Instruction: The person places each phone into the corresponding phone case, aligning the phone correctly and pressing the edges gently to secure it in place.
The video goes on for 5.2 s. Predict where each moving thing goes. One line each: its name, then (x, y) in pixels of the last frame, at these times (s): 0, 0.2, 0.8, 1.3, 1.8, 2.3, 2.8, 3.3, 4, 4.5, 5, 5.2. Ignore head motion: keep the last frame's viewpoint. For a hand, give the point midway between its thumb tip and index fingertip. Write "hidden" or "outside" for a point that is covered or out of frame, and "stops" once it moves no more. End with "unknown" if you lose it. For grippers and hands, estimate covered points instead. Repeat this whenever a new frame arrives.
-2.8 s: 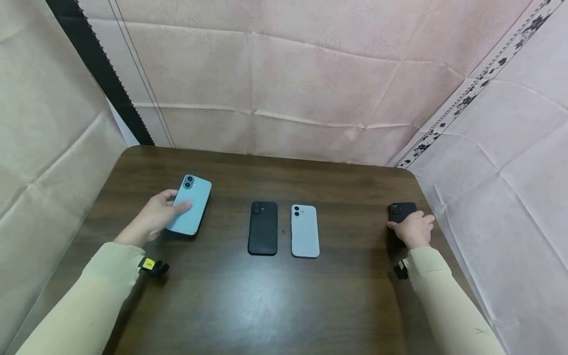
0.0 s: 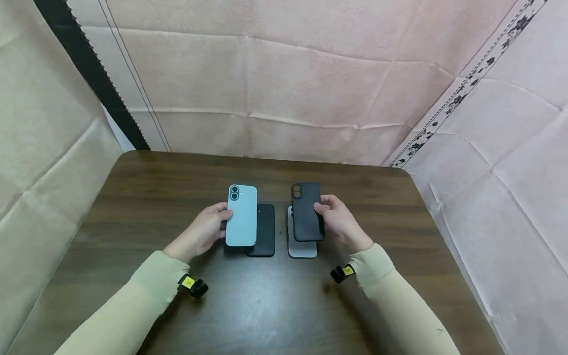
light blue phone: (241, 215) (247, 216) (256, 218) (257, 217) (256, 217) (254, 217) (253, 218) (264, 219) (267, 222) (264, 223) (263, 219) (262, 217)
black phone case: (308, 212) (296, 211) (280, 214) (277, 215) (273, 214) (272, 214) (269, 216) (268, 218) (267, 222) (264, 223) (263, 219) (262, 217)
left hand: (233, 207) (237, 208) (249, 209) (252, 208) unknown
right hand: (314, 202) (304, 201) (286, 202) (283, 204) (280, 203) (280, 202) (277, 203) (275, 205) (278, 202) (275, 207) (272, 210) (270, 212)

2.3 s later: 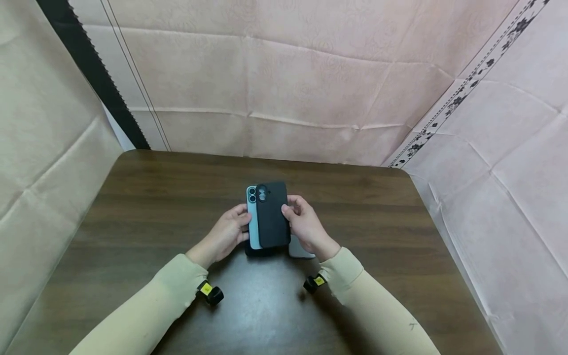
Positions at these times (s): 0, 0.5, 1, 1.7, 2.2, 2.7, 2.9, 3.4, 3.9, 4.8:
light blue phone: (255, 217) (253, 217) (265, 218) (267, 222) (265, 223) (263, 218) (263, 216) (260, 222) (259, 225) (262, 218)
black phone case: (272, 214) (269, 215) (268, 217) (267, 222) (265, 223) (263, 218) (263, 216) (260, 222) (259, 225) (262, 218)
left hand: (252, 208) (253, 208) (260, 212) (261, 216) (259, 217) (257, 213) (256, 209) (246, 196) (244, 199) (252, 210)
right hand: (280, 202) (278, 203) (276, 205) (279, 201) (275, 206) (272, 209) (270, 212) (268, 216) (266, 217) (270, 213)

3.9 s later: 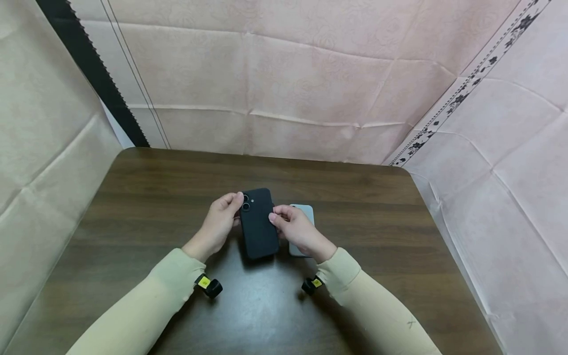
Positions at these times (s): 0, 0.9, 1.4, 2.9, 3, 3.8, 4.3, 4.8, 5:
light blue phone: (259, 224) (262, 217) (260, 217) (263, 196) (262, 195) (260, 194) (260, 195) stops
black phone case: (259, 224) (262, 217) (260, 217) (263, 196) (262, 195) (260, 194) (260, 195) stops
left hand: (244, 197) (252, 209) (249, 210) (252, 210) (251, 210) (249, 207) (252, 210) (252, 214) (253, 216)
right hand: (266, 216) (270, 211) (268, 210) (271, 209) (269, 210) (267, 208) (269, 209) stops

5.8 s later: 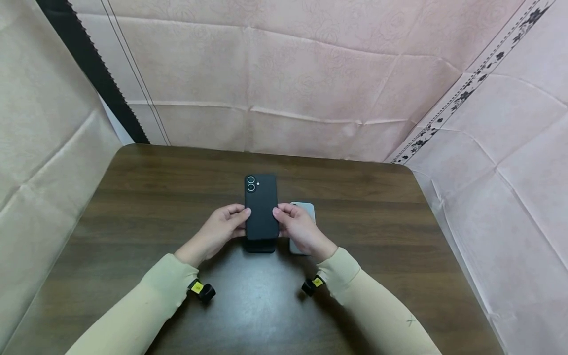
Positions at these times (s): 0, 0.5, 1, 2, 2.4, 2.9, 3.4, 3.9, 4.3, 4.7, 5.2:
light blue phone: (261, 206) (256, 213) (252, 220) (255, 236) (255, 238) (255, 226) (238, 222) (218, 221) (218, 225) stops
black phone case: (261, 206) (256, 213) (252, 220) (255, 236) (255, 238) (255, 226) (238, 222) (218, 221) (218, 225) stops
left hand: (250, 211) (243, 204) (235, 195) (244, 207) (246, 208) (247, 223) (227, 219) (206, 216) (207, 223) stops
right hand: (269, 211) (264, 217) (261, 224) (261, 210) (262, 211) (267, 202) (249, 219) (230, 219) (228, 227) stops

